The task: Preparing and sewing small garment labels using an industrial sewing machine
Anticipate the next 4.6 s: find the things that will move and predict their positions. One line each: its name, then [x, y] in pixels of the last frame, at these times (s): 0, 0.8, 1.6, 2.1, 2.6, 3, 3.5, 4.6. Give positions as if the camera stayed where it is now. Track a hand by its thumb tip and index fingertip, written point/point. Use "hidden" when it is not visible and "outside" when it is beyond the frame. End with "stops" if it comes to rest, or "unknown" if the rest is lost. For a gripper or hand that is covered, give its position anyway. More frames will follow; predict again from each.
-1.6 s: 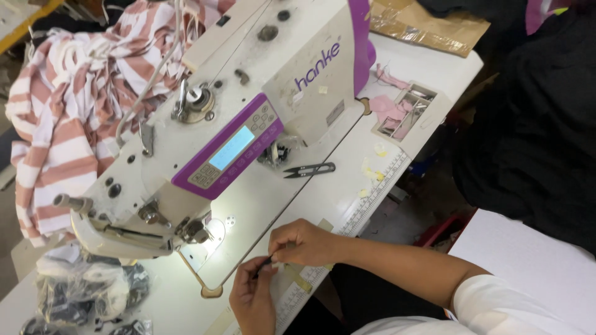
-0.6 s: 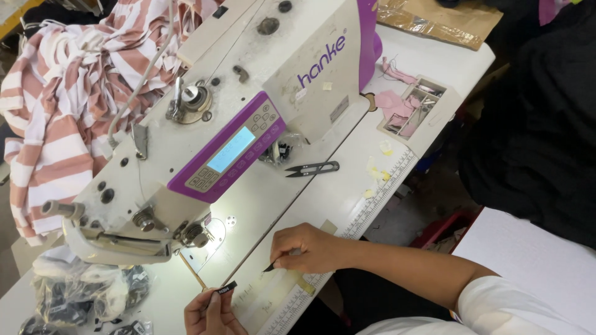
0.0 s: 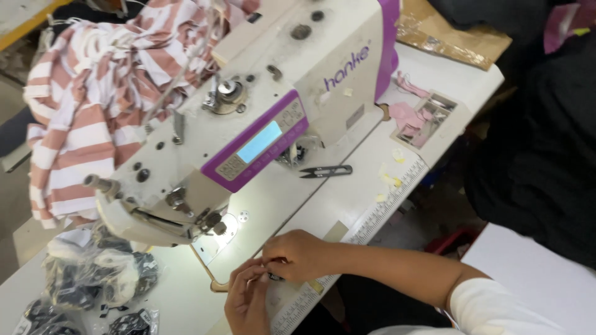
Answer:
black label with white lettering: [275, 276] hidden [277, 272] [256, 278] [240, 291] [238, 273] [257, 270] [253, 271]
small black label: hidden hidden [270, 262] [268, 257] [270, 250] [274, 241] [272, 245] [270, 249]
left hand: [266, 280]/[268, 272] [258, 265]/[259, 264] [268, 281]/[270, 273] [243, 276]/[243, 270] [232, 272]/[236, 287] [250, 275]/[250, 276] [264, 262]/[261, 253] [265, 257]/[267, 258]
right hand: [271, 264]/[272, 271] [284, 235]/[280, 233] [273, 260]/[279, 264] [272, 247]/[279, 253] [275, 244]/[276, 247] [282, 235]/[280, 240] [281, 238]/[279, 239] [278, 246]/[276, 250]

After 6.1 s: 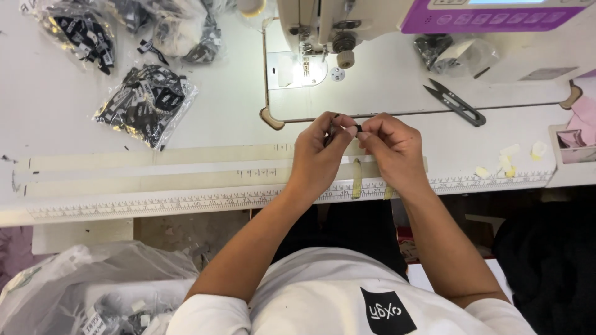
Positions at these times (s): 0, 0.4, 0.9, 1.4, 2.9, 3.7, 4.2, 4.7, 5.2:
black label with white lettering: [330, 133] [318, 134] [313, 131] [316, 133] [328, 143] stops
small black label: [358, 128] [348, 131] [342, 133] [350, 132] [362, 135] [353, 133] [354, 139] stops
left hand: [352, 129]/[353, 129] [341, 134]/[340, 131] [336, 129]/[336, 134] [335, 127]/[334, 127] [357, 142]/[357, 130] [344, 133]/[345, 139] [345, 138]/[347, 141] stops
right hand: [359, 132]/[357, 137] [367, 126]/[366, 125] [372, 126]/[372, 130] [356, 139]/[358, 140] [369, 134]/[365, 142] [559, 151]/[568, 119] outside outside outside

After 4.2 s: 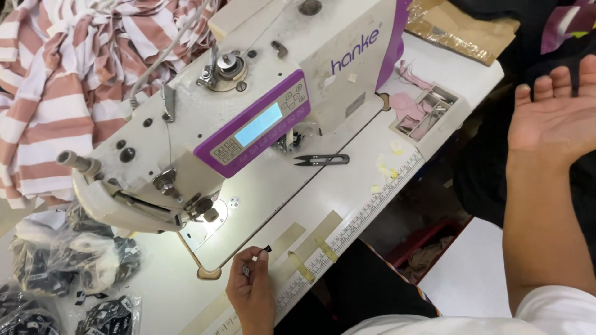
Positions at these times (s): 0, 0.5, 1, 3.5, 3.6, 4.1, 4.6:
right hand: outside/[588, 60] [590, 50]/[582, 27] [494, 19]/[500, 48] [461, 28]/[482, 29] [454, 30]/[479, 42] [438, 50]/[453, 68] [296, 192]/[318, 196]

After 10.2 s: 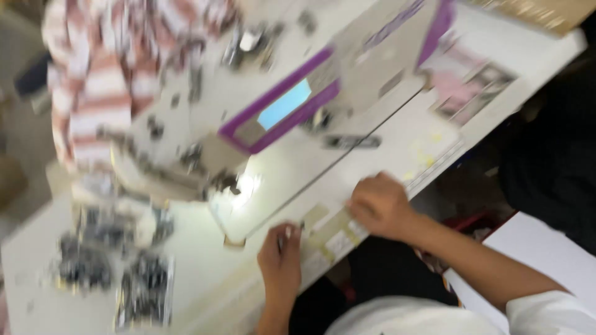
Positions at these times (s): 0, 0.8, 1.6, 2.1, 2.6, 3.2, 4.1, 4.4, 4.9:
black label with white lettering: [281, 244] [264, 229] [270, 230] [280, 226] [285, 225] [291, 236] [284, 229] [290, 232] [291, 241]
small black label: [301, 226] [284, 211] [287, 215] [299, 204] [301, 212] [309, 223] [303, 218] [309, 212] [317, 226]
black thread snips: [352, 141] [352, 141] [352, 141] [352, 141] [344, 145] [342, 204] [390, 122] stops
left hand: [294, 230]/[294, 229] [274, 219]/[275, 216] [281, 222]/[281, 220] [293, 215]/[292, 210] [303, 212]/[304, 212] [311, 227]/[311, 225] [306, 222]/[305, 219] [311, 215]/[308, 213] [310, 230]/[311, 231]
right hand: [348, 201]/[357, 205] [295, 204]/[293, 207] [296, 208]/[296, 214] [308, 205]/[308, 209] [358, 146]/[345, 142] [339, 216]/[341, 215] [392, 128]/[390, 120] [347, 188]/[341, 181] [322, 224]/[325, 231]

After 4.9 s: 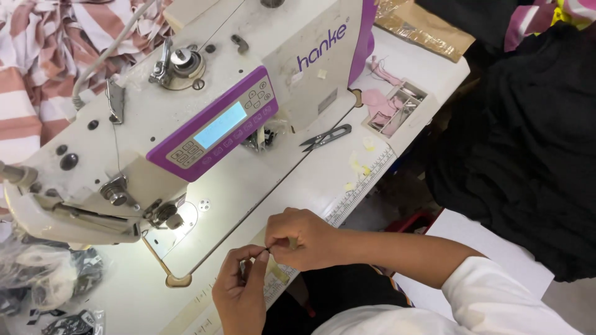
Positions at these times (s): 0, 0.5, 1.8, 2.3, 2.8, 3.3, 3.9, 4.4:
black label with white lettering: [243, 269] [224, 264] [230, 254] [229, 259] stops
small black label: [268, 249] [246, 243] [250, 241] [248, 241] [252, 245] [253, 246] [249, 242] [252, 239]
left hand: [262, 255]/[264, 255] [241, 247]/[245, 248] [244, 245]/[248, 249] [241, 249]/[248, 250] [243, 246]/[249, 248] [245, 248]/[250, 252] [242, 246]/[247, 250] [245, 242]/[250, 245]
right hand: [273, 247]/[277, 254] [248, 243]/[256, 248] [273, 217]/[268, 215] [289, 193]/[294, 202] [372, 116]/[375, 142] [283, 211]/[312, 210] [320, 158]/[350, 177] [279, 210]/[301, 213]

